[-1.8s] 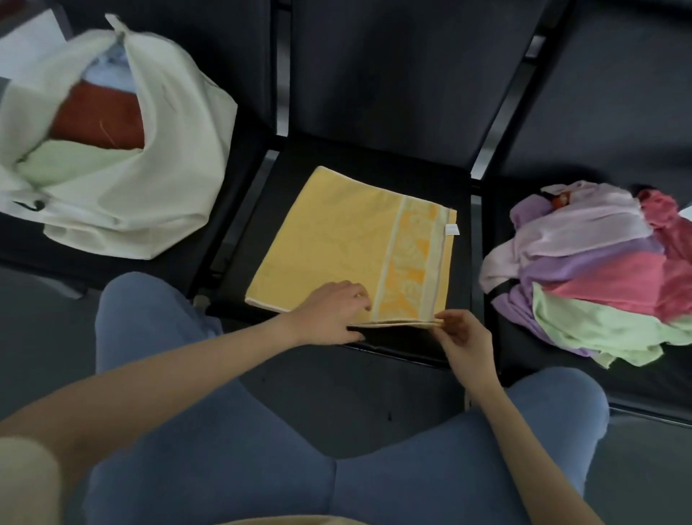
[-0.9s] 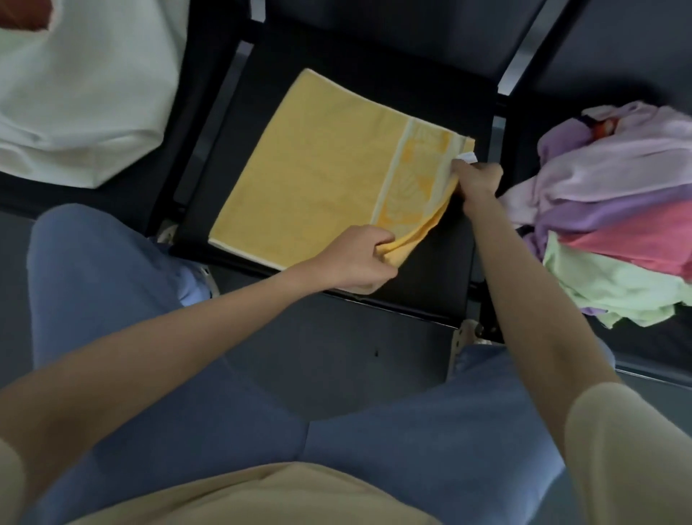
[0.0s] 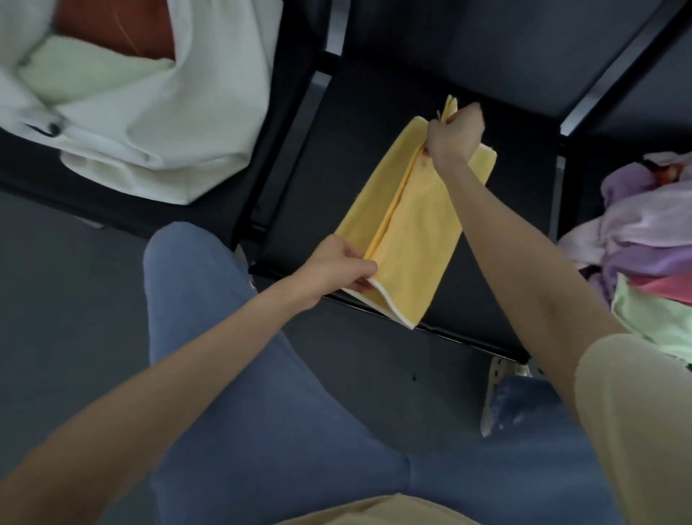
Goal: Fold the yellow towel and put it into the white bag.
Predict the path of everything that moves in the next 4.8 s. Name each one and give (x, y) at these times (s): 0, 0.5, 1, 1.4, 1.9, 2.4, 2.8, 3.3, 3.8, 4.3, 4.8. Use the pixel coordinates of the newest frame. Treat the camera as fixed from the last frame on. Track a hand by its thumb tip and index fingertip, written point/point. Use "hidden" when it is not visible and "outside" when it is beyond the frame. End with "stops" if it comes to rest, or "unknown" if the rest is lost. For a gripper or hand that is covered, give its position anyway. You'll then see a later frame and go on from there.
yellow towel: (414, 217) (393, 220) (408, 226) (430, 252) (449, 241) (437, 226) (435, 226) (452, 302) (444, 281) (432, 260) (301, 165)
left hand: (367, 275)/(366, 279) (337, 256)/(327, 259) (336, 265)/(316, 264) (354, 286)/(350, 251) (392, 220)/(392, 229) (390, 268)/(398, 238) (376, 268)/(377, 257) (395, 278)/(386, 281) (404, 234)/(382, 228) (395, 247)/(361, 236) (263, 151)/(237, 134)
right hand: (441, 124)/(454, 114) (404, 155)/(411, 154) (407, 293)/(422, 301) (442, 319)/(447, 304) (483, 266)/(474, 265) (433, 282)/(444, 248) (445, 290)/(437, 255) (475, 303)/(478, 311) (455, 277)/(469, 258) (446, 265)/(465, 274) (333, 184)/(358, 175)

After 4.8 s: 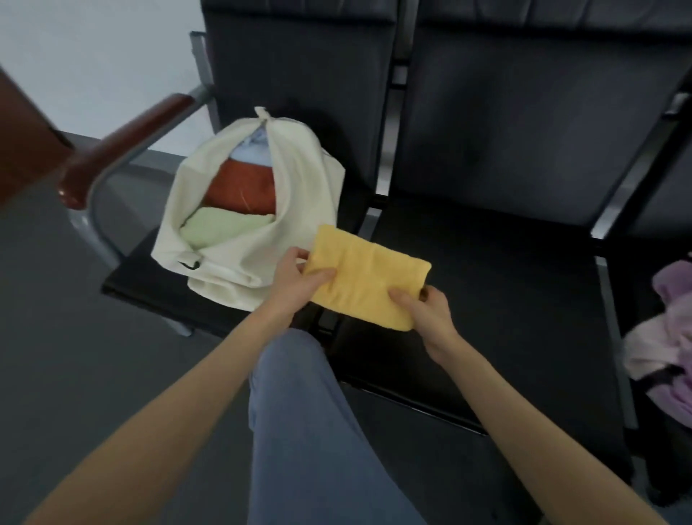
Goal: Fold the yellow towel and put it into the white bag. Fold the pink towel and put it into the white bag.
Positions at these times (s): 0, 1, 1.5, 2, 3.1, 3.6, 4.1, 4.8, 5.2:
yellow towel: (367, 278) (235, 220) (238, 220) (233, 212) stops
coral pink towel: outside outside outside outside outside outside outside (648, 357) (555, 396)
left hand: (335, 269)/(316, 258) (187, 216)/(187, 212) (187, 215)/(185, 201) (317, 211)/(301, 187) outside outside outside (519, 248)/(532, 255) (426, 254)/(444, 263)
right hand: (389, 291)/(408, 283) (252, 218)/(261, 221) (253, 223)/(265, 214) (404, 239)/(411, 226) outside outside outside outside (503, 395)/(495, 400)

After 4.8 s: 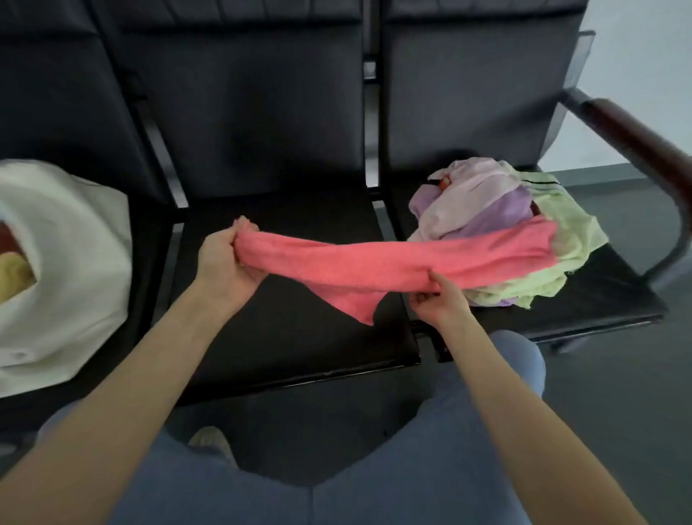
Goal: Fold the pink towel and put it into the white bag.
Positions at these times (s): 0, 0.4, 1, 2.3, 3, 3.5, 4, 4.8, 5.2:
coral pink towel: (395, 265) (360, 322) (364, 328) (333, 330) (321, 328) (339, 330) (335, 330) (340, 323) (337, 324)
left hand: (246, 222)/(248, 225) (182, 254)/(202, 256) (224, 279)/(231, 275) (197, 319)/(205, 311) (176, 314)/(175, 313) (234, 335)/(234, 333) (232, 332)/(236, 333) (292, 352)/(295, 357) (295, 354)/(302, 359)
right hand: (425, 268)/(423, 273) (305, 344)/(300, 351) (432, 280)/(420, 265) (331, 284)/(347, 284) (314, 280)/(319, 280) (359, 314)/(351, 298) (356, 312)/(353, 318) (327, 324)/(332, 323) (307, 357)/(299, 348)

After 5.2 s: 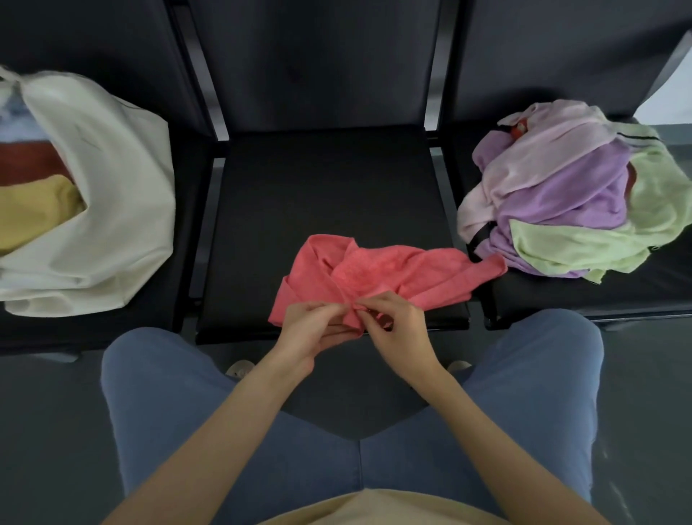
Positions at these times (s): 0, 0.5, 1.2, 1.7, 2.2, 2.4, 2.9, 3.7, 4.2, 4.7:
coral pink towel: (373, 277) (373, 277) (377, 283) (371, 270) (344, 205) (329, 201) (345, 71) (334, 232) (329, 225) (325, 223)
left hand: (349, 308)/(354, 313) (345, 306)/(358, 313) (340, 238)/(349, 238) (255, 196)/(257, 196) outside outside outside (233, 312)/(235, 302) (392, 293)/(395, 283) (391, 285)/(386, 280)
right hand: (360, 312)/(353, 302) (359, 323)/(359, 305) (385, 316)/(380, 304) (478, 281)/(471, 273) (558, 181)/(553, 166) (547, 135)/(547, 114) (527, 3)/outside (416, 298)/(409, 292) (425, 299)/(414, 283) (406, 205)/(413, 212)

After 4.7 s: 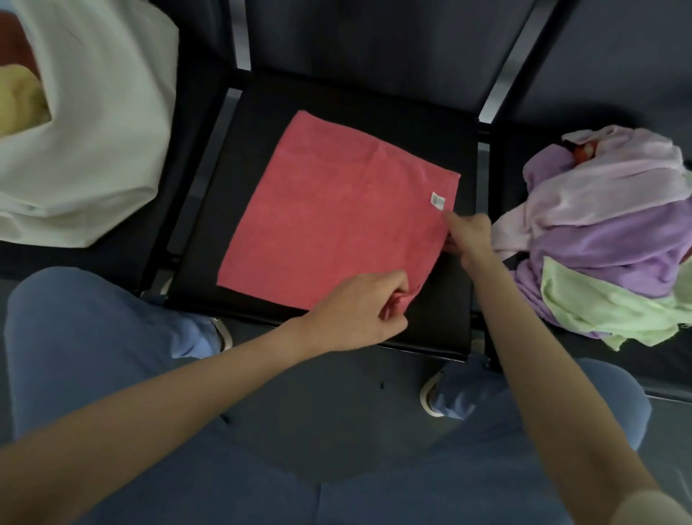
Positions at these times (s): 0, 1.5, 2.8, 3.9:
coral pink towel: (341, 211) (309, 221) (314, 241) (324, 228)
left hand: (400, 311)/(396, 305) (242, 280)/(239, 282) (263, 278)/(268, 280) (272, 281)/(272, 280)
right hand: (436, 211)/(441, 221) (321, 117)/(330, 120) (367, 300)/(360, 295) (360, 286)/(353, 257)

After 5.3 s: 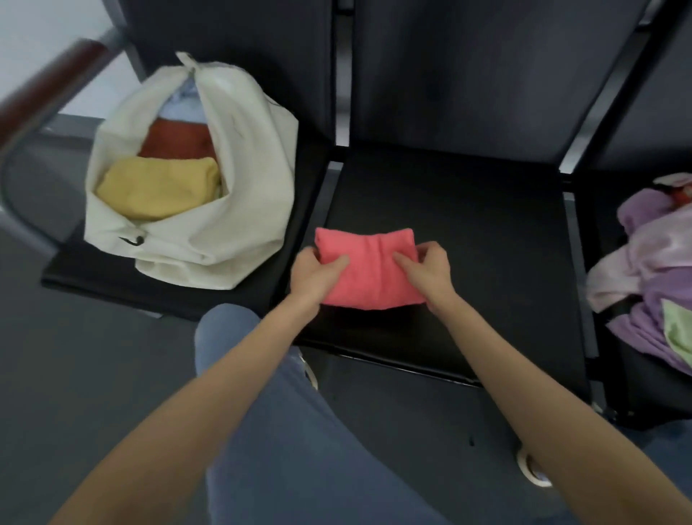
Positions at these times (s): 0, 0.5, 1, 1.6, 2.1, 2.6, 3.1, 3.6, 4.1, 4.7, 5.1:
coral pink towel: (368, 268) (146, 92) (172, 129) stops
pale pink towel: (649, 249) (649, 249) (649, 249) (649, 249) (649, 249) (649, 249) (649, 249) outside outside (503, 243) (449, 272)
left hand: (344, 256)/(330, 257) (86, 78)/(66, 59) (139, 122)/(129, 110) (144, 131)/(139, 123) (173, 123)/(157, 101) (422, 142)/(411, 120) (631, 262)/(631, 250) (671, 250)/(658, 256) outside (487, 180)/(485, 206) (378, 217)/(362, 209)
right hand: (395, 252)/(414, 248) (206, 111)/(214, 92) (203, 123)/(215, 117) (221, 132)/(215, 126) (262, 131)/(260, 107) (542, 216)/(545, 192) outside outside outside (637, 244)/(613, 230) (526, 252)/(526, 245)

